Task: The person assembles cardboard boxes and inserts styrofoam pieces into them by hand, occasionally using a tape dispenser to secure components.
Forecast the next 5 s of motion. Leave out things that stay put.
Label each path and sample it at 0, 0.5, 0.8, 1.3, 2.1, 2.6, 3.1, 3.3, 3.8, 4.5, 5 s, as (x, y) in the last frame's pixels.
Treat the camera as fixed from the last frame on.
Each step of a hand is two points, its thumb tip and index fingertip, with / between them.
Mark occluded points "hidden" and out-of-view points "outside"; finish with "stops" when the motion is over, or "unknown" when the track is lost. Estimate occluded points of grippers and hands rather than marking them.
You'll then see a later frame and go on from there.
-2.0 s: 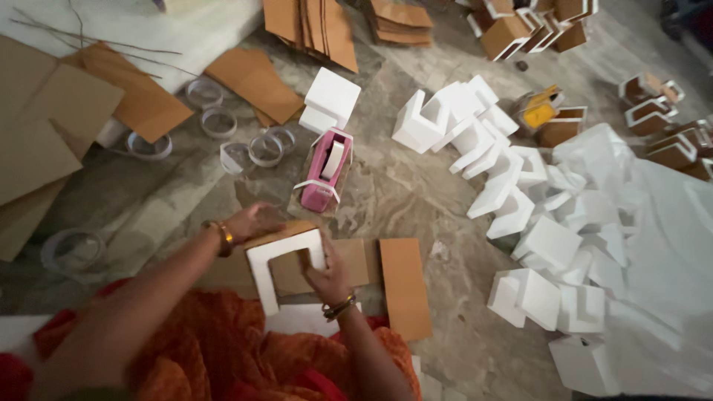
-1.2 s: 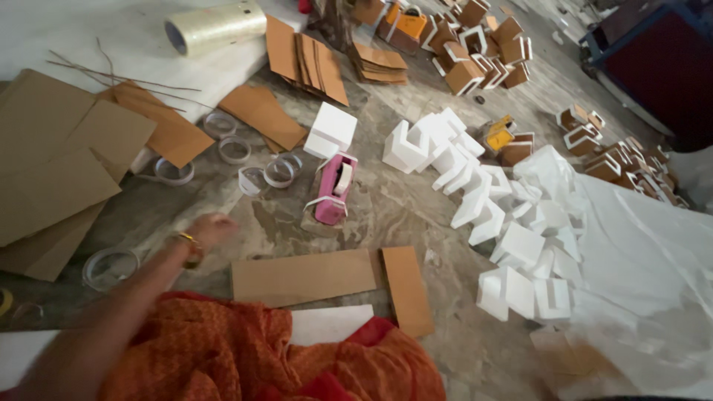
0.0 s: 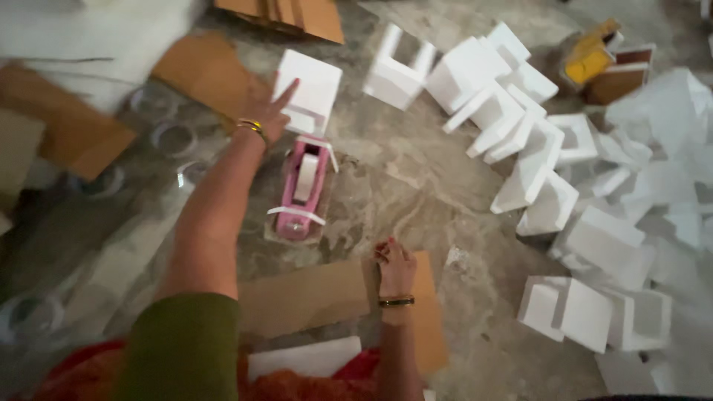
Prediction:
white U-shaped foam piece: (306, 91) (346, 204) (358, 252) (358, 252) (358, 252) (358, 252) (358, 252) (358, 252) (358, 252) (358, 252) (354, 260)
white U-shaped foam piece: (548, 204) (548, 204) (548, 204) (482, 167) (363, 168) stops
white U-shaped foam piece: (602, 245) (602, 245) (602, 245) (602, 245) (599, 198) (515, 184) (411, 210) stops
white U-shaped foam piece: (638, 320) (638, 320) (638, 320) (638, 320) (638, 320) (638, 320) (578, 264) (648, 233) (303, 335) (437, 274) (537, 288)
left hand: (283, 111)/(297, 82) (346, 177)/(350, 174) (470, 184)/(497, 162) (450, 153)/(451, 151) (529, 177)/(556, 179) (501, 237)/(508, 222) (509, 294)/(507, 269) (536, 278)/(548, 260) (290, 329)/(308, 291) (240, 303)/(230, 273) (374, 328)/(378, 282)
right hand: (392, 241)/(390, 244) (468, 254)/(456, 255) (465, 251)/(455, 250) (469, 250)/(461, 251) (465, 256)/(455, 257) (484, 267)/(463, 267) (433, 243)/(427, 233) (407, 241)/(415, 235) (307, 345)/(347, 296) (438, 283)/(428, 270) (493, 299)/(480, 282)

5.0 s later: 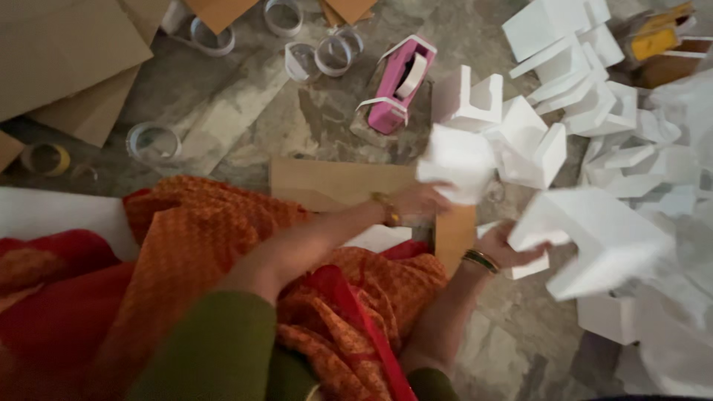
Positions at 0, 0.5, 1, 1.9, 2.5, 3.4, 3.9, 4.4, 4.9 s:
white U-shaped foam piece: (457, 164) (384, 178) (368, 173) (376, 172) (365, 172) (357, 166) (357, 170) (380, 168) (377, 172)
white U-shaped foam piece: (590, 237) (513, 161) stops
long tan cardboard strip: (351, 185) (339, 180) (335, 175) (338, 171) (356, 184) (344, 177) (340, 176) (342, 170) (342, 170)
orange-brown cardboard strip: (455, 236) (455, 236) (455, 236) (455, 236) (455, 236) (455, 236) (455, 236) (461, 208) (462, 209)
left hand: (450, 223)/(457, 194) (286, 157)/(281, 147) (288, 159)/(282, 150) (298, 157)/(294, 151) (318, 157)/(311, 146) (339, 171)/(319, 145) (346, 166)/(330, 143) (355, 207)/(362, 144) (356, 209)/(371, 147)
right hand: (543, 240)/(538, 223) (409, 181)/(424, 175) (388, 175)/(405, 166) (399, 175)/(414, 166) (382, 179)/(399, 171) (413, 193)/(419, 182) (389, 193)/(383, 179) (448, 181)/(449, 176) (453, 212)/(483, 197)

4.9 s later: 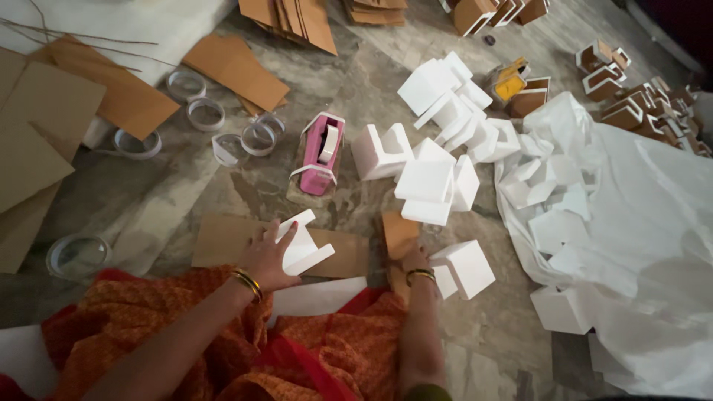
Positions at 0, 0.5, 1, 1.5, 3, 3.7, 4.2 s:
white U-shaped foam piece: (302, 244) (303, 246) (285, 264) (284, 264) (308, 263) (302, 252) (304, 251)
long tan cardboard strip: (281, 246) (281, 246) (281, 246) (281, 246) (295, 276) (286, 295) (289, 299)
orange-brown cardboard strip: (402, 251) (343, 240) (320, 264) (318, 260) (309, 263) (305, 252) (307, 251)
left hand: (296, 283)/(295, 222) (297, 280)/(289, 214) (302, 288)/(301, 246) (299, 291)/(302, 249) (296, 290)/(308, 227) (301, 235)/(299, 215) (297, 238)/(293, 215)
right hand: (395, 255)/(416, 233) (342, 257)/(351, 222) (309, 282)/(319, 248) (319, 323)/(317, 275) (320, 248)/(317, 227) (318, 239)/(319, 221) (321, 236)/(319, 219)

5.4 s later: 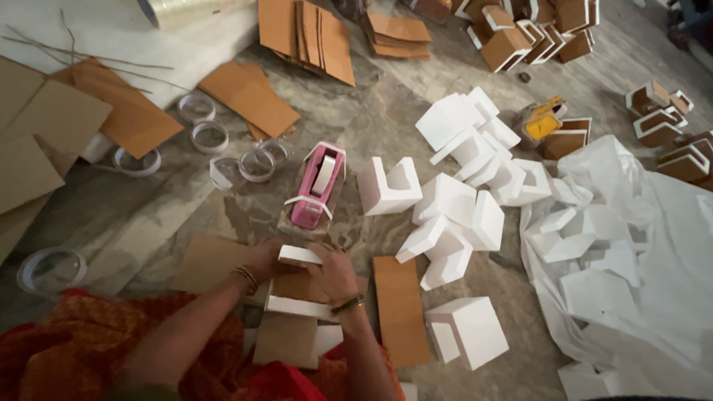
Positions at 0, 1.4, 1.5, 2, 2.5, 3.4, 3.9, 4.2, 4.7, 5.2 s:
long tan cardboard strip: (287, 330) (287, 332) (287, 333) (292, 344) (288, 343) (282, 338) (289, 337) (287, 335) (289, 335) (277, 340)
left hand: (297, 269)/(292, 252) (317, 203)/(309, 205) (319, 202)/(313, 204) (300, 263)/(291, 245) (300, 279)/(291, 240) (309, 228)/(299, 227) (291, 247)/(288, 240) (287, 271)/(296, 242) (295, 273)/(297, 253) (263, 270)/(269, 245)
right hand: (304, 262)/(308, 243) (308, 264)/(315, 245) (307, 265)/(314, 247) (310, 268)/(318, 251) (316, 269)/(316, 251) (308, 269)/(312, 249) (307, 268)/(312, 255) (314, 267)/(313, 246) (323, 270)/(330, 240) (312, 269)/(319, 252)

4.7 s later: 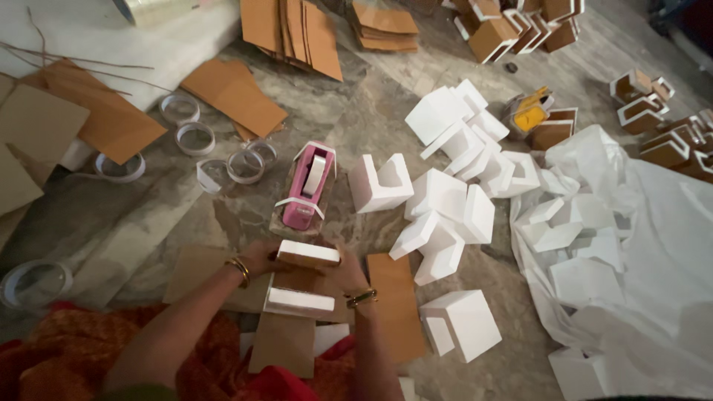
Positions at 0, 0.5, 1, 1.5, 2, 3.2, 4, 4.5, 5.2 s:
white U-shaped foam piece: (304, 276) (285, 281) (283, 268) (271, 259) (271, 260) (274, 268) (274, 264) (263, 255) (289, 276)
long tan cardboard strip: (285, 333) (273, 338) (252, 328) (245, 320) (248, 320) (249, 327) (250, 320) (237, 227) (269, 297)
orange-brown cardboard strip: (304, 277) (281, 280) (293, 278) (288, 267) hidden (285, 279) (287, 273) (264, 252) (289, 270)
left hand: (289, 270)/(291, 251) (256, 268)/(262, 243) (296, 251)/(303, 238) (285, 256)/(296, 229) (298, 255)/(301, 228) (297, 261)/(296, 247) (296, 257)/(298, 241) (257, 231)/(241, 213) (312, 197)/(293, 213)
right hand: (317, 267)/(324, 237) (306, 266)/(312, 249) (298, 257)/(307, 241) (319, 202)/(319, 201) (320, 210)/(319, 210) (323, 224)/(323, 225) (315, 290)/(308, 292) (297, 277)/(291, 265) (314, 267)/(315, 242)

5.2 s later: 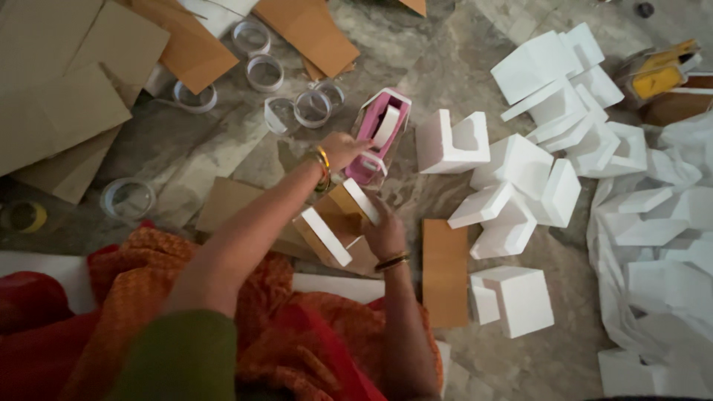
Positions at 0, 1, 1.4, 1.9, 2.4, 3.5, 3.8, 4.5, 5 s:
white U-shaped foam piece: (339, 222) (352, 228) (346, 231) (348, 228) (355, 220) (341, 206) (344, 193) (348, 201) (353, 204)
long tan cardboard strip: (317, 238) (339, 252) (333, 256) (340, 255) (347, 247) (331, 236) (337, 227) (342, 233) (346, 236)
orange-brown cardboard strip: (340, 216) (350, 223) (342, 224) (345, 225) (352, 218) (344, 210) (349, 199) (357, 205) (359, 206)
left hand: (372, 145)/(350, 159) (351, 206)/(349, 174) (370, 180)/(358, 176) (345, 189)/(342, 183) (343, 195)/(348, 181) (341, 202)/(358, 164) (347, 201)/(357, 164) (360, 200)/(363, 170) (363, 196)/(361, 179)
right hand: (365, 217)/(369, 193) (376, 217)/(379, 197) (369, 222)/(375, 201) (364, 213)/(363, 194) (374, 210)/(374, 188) (350, 186)/(350, 174) (412, 162)/(409, 156) (374, 212)/(371, 207) (372, 206)/(369, 204)

